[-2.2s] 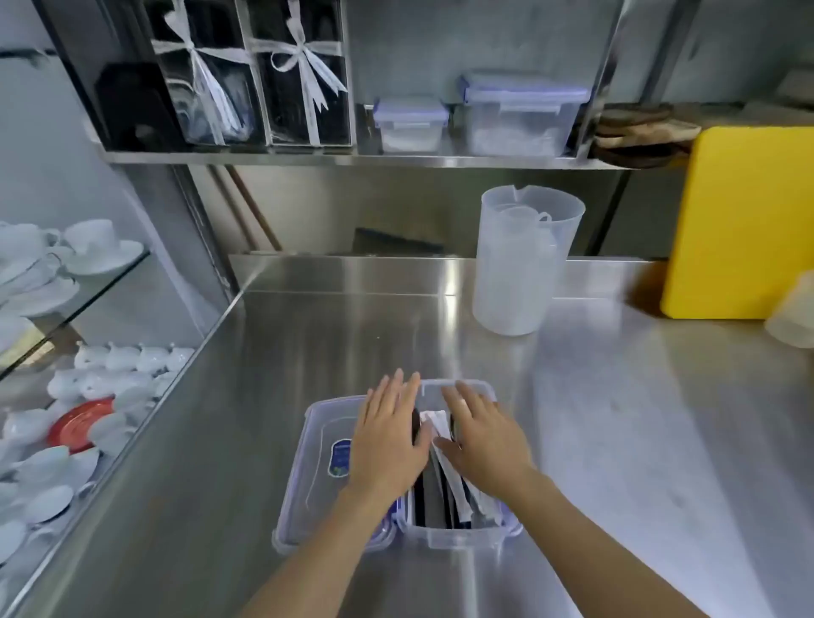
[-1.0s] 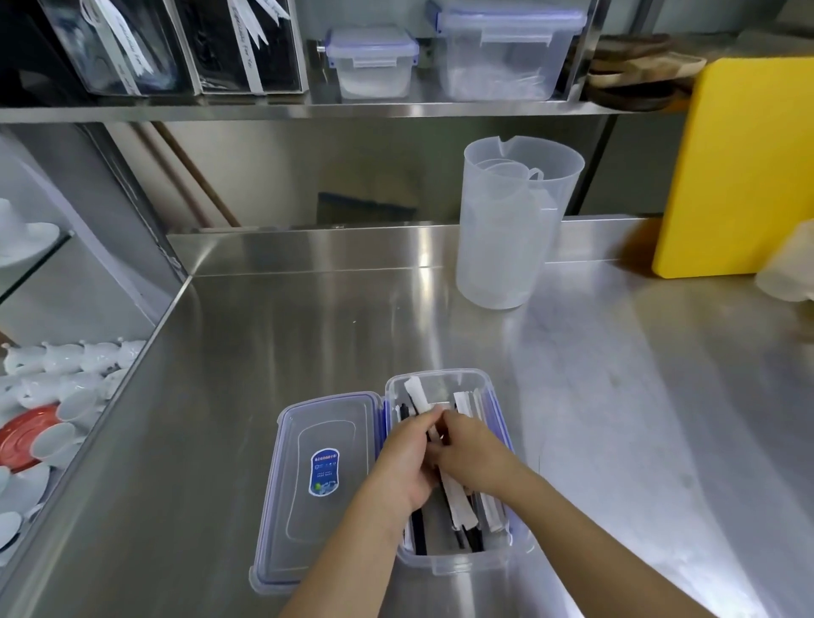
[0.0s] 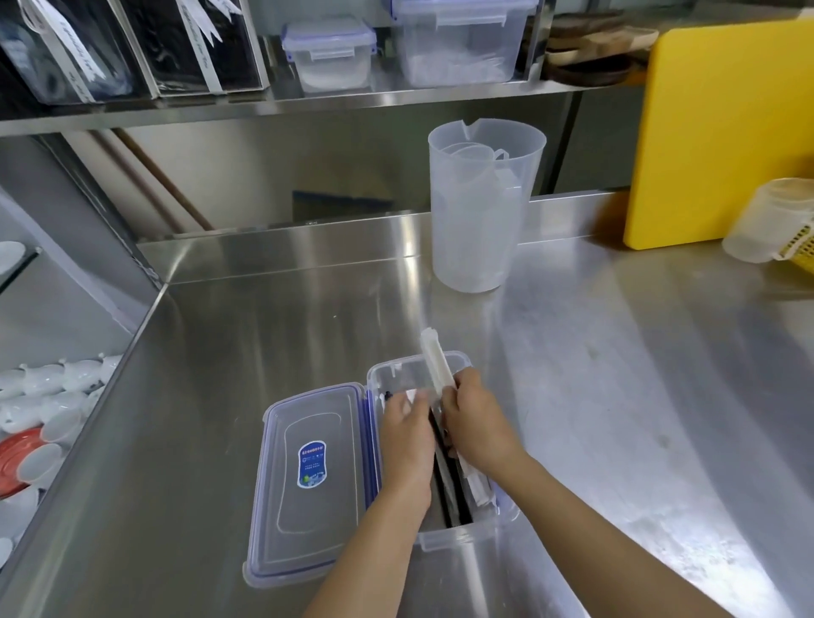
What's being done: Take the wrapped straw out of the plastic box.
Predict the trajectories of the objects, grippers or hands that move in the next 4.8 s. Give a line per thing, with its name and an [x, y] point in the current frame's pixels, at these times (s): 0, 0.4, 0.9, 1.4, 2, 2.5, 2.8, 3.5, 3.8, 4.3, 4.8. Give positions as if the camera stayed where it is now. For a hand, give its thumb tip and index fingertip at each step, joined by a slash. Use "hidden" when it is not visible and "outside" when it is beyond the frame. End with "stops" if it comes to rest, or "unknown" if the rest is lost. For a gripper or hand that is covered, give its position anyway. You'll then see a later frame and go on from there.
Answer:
bunch of white paper-wrapped straws: [454, 408] [376, 421] [340, 456] [350, 454] [350, 455] [360, 446] [368, 448] [385, 448] [401, 442] [374, 444] [373, 448]
bunch of black straws: [449, 474] [449, 474] [433, 479] [436, 470] [434, 467] [434, 467] [405, 473] [382, 498] stops
left hand: [422, 390]/[430, 387] [358, 381]/[374, 385] [325, 408]/[332, 416] [346, 406]/[354, 415] [349, 407]/[361, 413] [357, 402]/[366, 401] [368, 403]/[380, 403] [393, 403]/[401, 404] [403, 388]/[428, 393] [382, 398]/[389, 397] [382, 402]/[390, 402]
right hand: [446, 381]/[448, 385] [419, 412]/[417, 418] [397, 434]/[401, 439] [393, 435]/[394, 433] [394, 414]/[410, 414] [418, 404]/[414, 416] [411, 450]/[397, 441] [456, 411]/[450, 404] [412, 397]/[422, 411] [429, 426]/[413, 422] [430, 438]/[435, 425]

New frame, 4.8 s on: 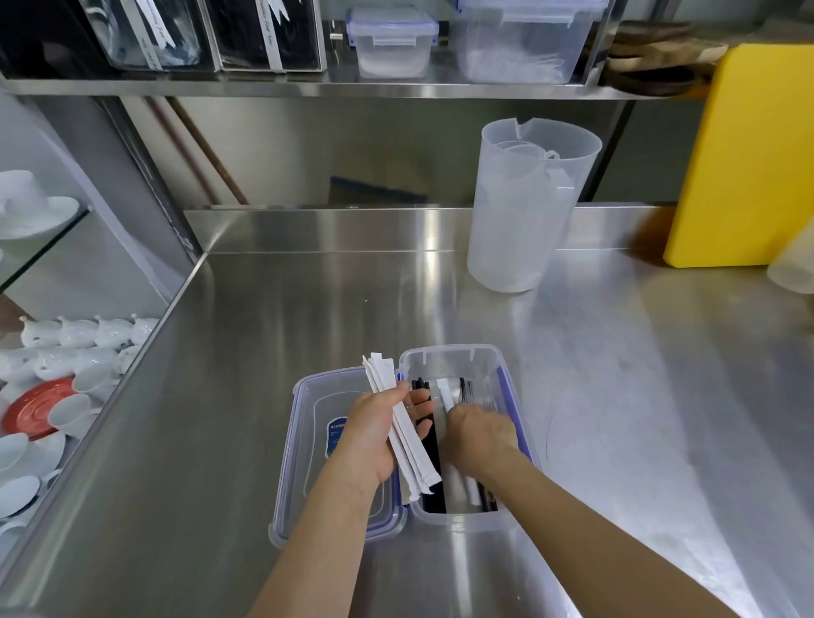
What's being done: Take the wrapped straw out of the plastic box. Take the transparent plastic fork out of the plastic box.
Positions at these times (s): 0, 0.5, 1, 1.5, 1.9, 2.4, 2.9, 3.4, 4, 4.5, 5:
bunch of white paper-wrapped straws: [402, 428] [413, 426] [415, 428] [416, 426] [411, 428] [440, 423] [411, 382] [423, 388] [450, 447] [402, 435] [397, 451]
bunch of transparent plastic forks: hidden hidden hidden hidden [486, 458] [486, 458] [486, 458] [486, 458] [486, 458] [456, 392] [490, 429]
bunch of black straws: [432, 450] [432, 450] [432, 450] [432, 450] [432, 450] [432, 450] [432, 450] [432, 450] [432, 450] [451, 458] [502, 460]
left hand: [414, 385]/[422, 386] [429, 377]/[444, 384] [428, 392]/[430, 380] [429, 390]/[431, 377] [432, 391]/[432, 387] [449, 357]/[478, 374] [406, 319]/[405, 340] [444, 341]/[430, 374] [480, 396]/[460, 409] [440, 403]/[419, 408] [435, 429]/[421, 424]
right hand: [454, 428]/[459, 417] [444, 399]/[459, 414] [457, 412]/[464, 410] [470, 434]/[479, 418] [486, 414]/[484, 400] [455, 376]/[455, 372] [477, 375]/[446, 391] [480, 352]/[461, 373] [425, 329]/[411, 347] [430, 442]/[418, 414] [469, 426]/[463, 414]

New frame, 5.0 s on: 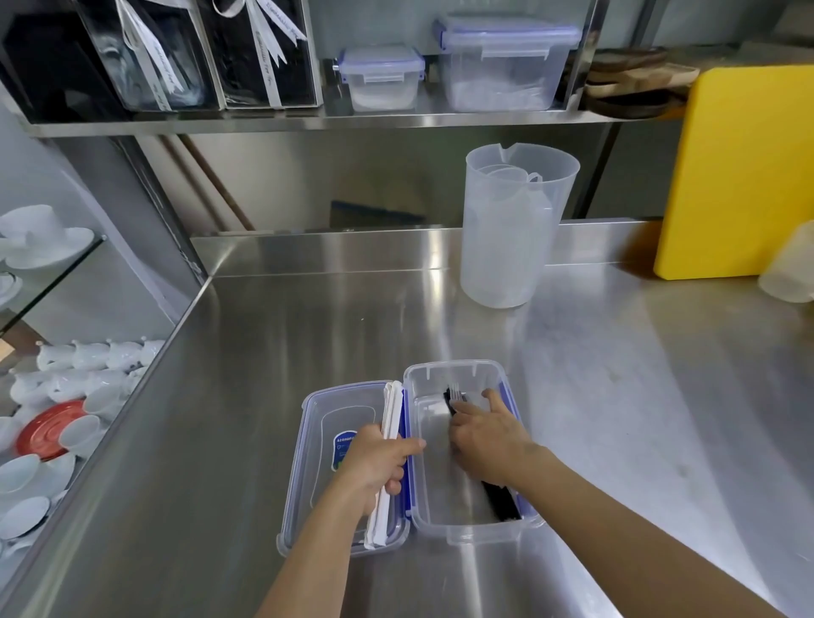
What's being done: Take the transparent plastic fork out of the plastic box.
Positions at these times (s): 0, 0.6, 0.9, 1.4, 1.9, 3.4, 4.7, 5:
bunch of white paper-wrapped straws: [385, 464] [385, 450] [403, 439] [445, 420] [432, 448] [450, 465] stops
bunch of transparent plastic forks: [478, 442] [480, 441] [486, 450] [486, 450] [486, 450] [486, 450] [397, 395] [474, 401]
left hand: [424, 442]/[411, 438] [424, 420]/[411, 425] [442, 416]/[420, 417] [458, 407]/[452, 409] [446, 482]/[439, 471] [441, 384]/[449, 396] [416, 379]/[432, 384] [430, 386]/[443, 397]
right hand: [459, 440]/[455, 428] [462, 429]/[457, 422] [424, 362]/[437, 378] [443, 370]/[454, 382] [424, 410]/[436, 435] [462, 394]/[486, 409] [483, 405]/[482, 396] [482, 364]/[483, 363]

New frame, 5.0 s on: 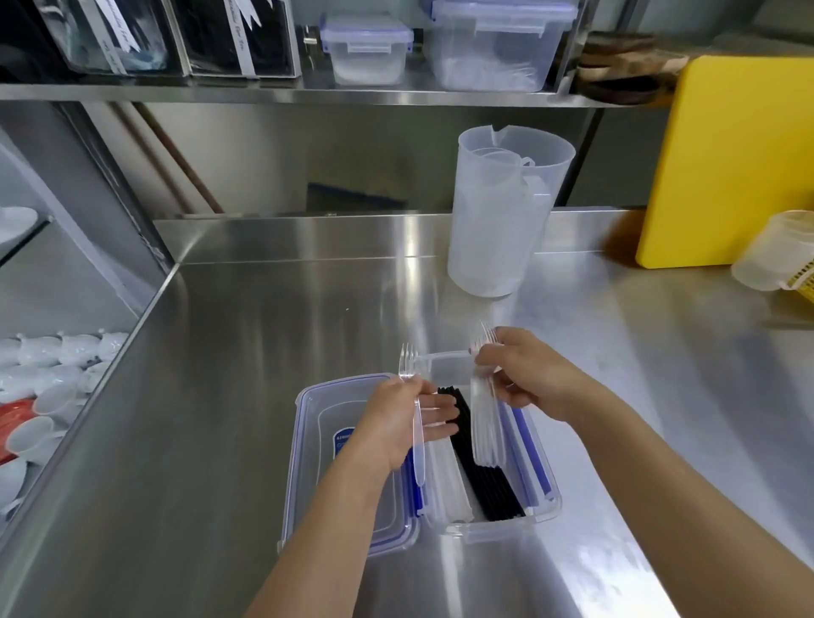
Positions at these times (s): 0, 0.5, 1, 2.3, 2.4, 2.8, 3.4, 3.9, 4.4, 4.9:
bunch of transparent plastic forks: [486, 401] [473, 414] [475, 426] [421, 450] [417, 452] [411, 453] [418, 456] [428, 456] [414, 450] [415, 449]
bunch of black straws: [482, 461] [482, 461] [482, 461] [476, 454] [476, 454] [476, 454] [497, 455] stops
left hand: [426, 381]/[441, 393] [462, 377]/[483, 406] [464, 395]/[485, 428] [421, 399]/[411, 423] [415, 401]/[406, 423] [415, 407]/[405, 429] [425, 412]/[417, 435] [436, 407]/[428, 430] [424, 407]/[421, 430] [426, 406]/[419, 426]
right hand: [480, 358]/[482, 356] [464, 378]/[459, 388] [463, 389]/[441, 362] [488, 449]/[450, 452] [490, 448]/[449, 454] [481, 447]/[437, 450] [486, 423]/[479, 424] [492, 410]/[485, 413] [462, 407]/[447, 403] [487, 447]/[463, 463]

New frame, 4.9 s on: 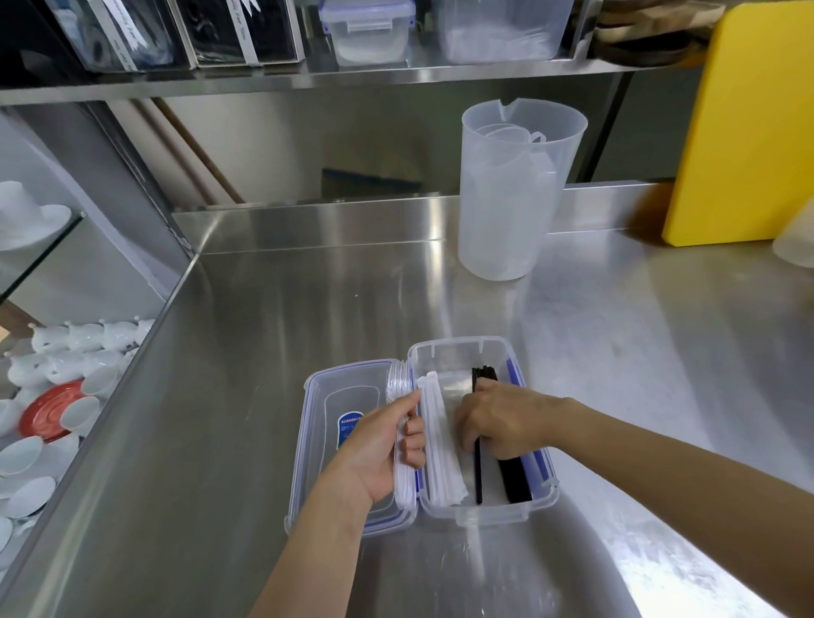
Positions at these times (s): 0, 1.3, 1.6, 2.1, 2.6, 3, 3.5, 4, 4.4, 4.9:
bunch of white paper-wrapped straws: [440, 441] [440, 441] [440, 441] [440, 441] [440, 441] [440, 441] [456, 434] [449, 437] stops
bunch of transparent plastic forks: [402, 436] [432, 425] [435, 434] [451, 421] [461, 428] [473, 437] [468, 437] [473, 442] [471, 430] [472, 432]
left hand: [424, 392]/[416, 412] [466, 386]/[447, 402] [473, 395]/[457, 402] [479, 403]/[478, 420] [490, 405]/[480, 423] [453, 394]/[453, 384] [437, 424]/[452, 423] [444, 437]/[447, 441] [448, 436]/[453, 431] [449, 440]/[456, 435]
right hand: [488, 433]/[466, 448] [447, 361]/[433, 344] [445, 371]/[433, 357] [457, 351]/[449, 336] [459, 371]/[458, 364] [462, 379]/[459, 373] [455, 382]/[447, 379] [452, 383]/[449, 377] [493, 409]/[485, 399] [499, 423]/[485, 420]

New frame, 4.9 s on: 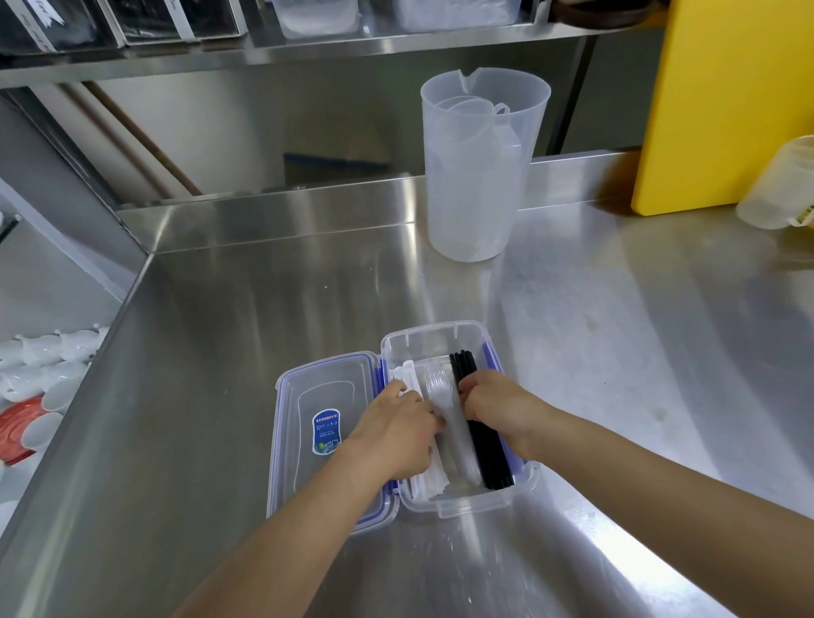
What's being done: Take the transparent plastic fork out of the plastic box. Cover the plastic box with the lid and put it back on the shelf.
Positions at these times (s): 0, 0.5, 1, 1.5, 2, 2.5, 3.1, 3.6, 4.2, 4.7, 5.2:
bunch of transparent plastic forks: [450, 420] [452, 426] [436, 437] [436, 437] [436, 437] [436, 437] hidden hidden hidden hidden hidden
clear lid with blue label: [327, 442] [327, 442] [327, 442] [333, 440] [319, 445] [299, 393] [448, 382] [453, 394] [457, 401] stops
left hand: [428, 431]/[436, 423] [427, 431]/[442, 420] [360, 374]/[366, 361] [290, 442]/[270, 460] [278, 450]/[273, 463] [263, 397]/[280, 405] [403, 372]/[383, 412] [406, 387]/[385, 425] [407, 398]/[391, 425] [389, 398]/[358, 400] [399, 413]/[404, 436]
right hand: [477, 409]/[463, 407] [470, 425]/[466, 411] [442, 384]/[423, 371] [366, 554]/[378, 569] [363, 502]/[362, 532] [365, 442]/[372, 474] [502, 367]/[515, 395] [503, 378]/[510, 390] [507, 387]/[511, 401] [525, 375]/[528, 397] [513, 396]/[503, 429]

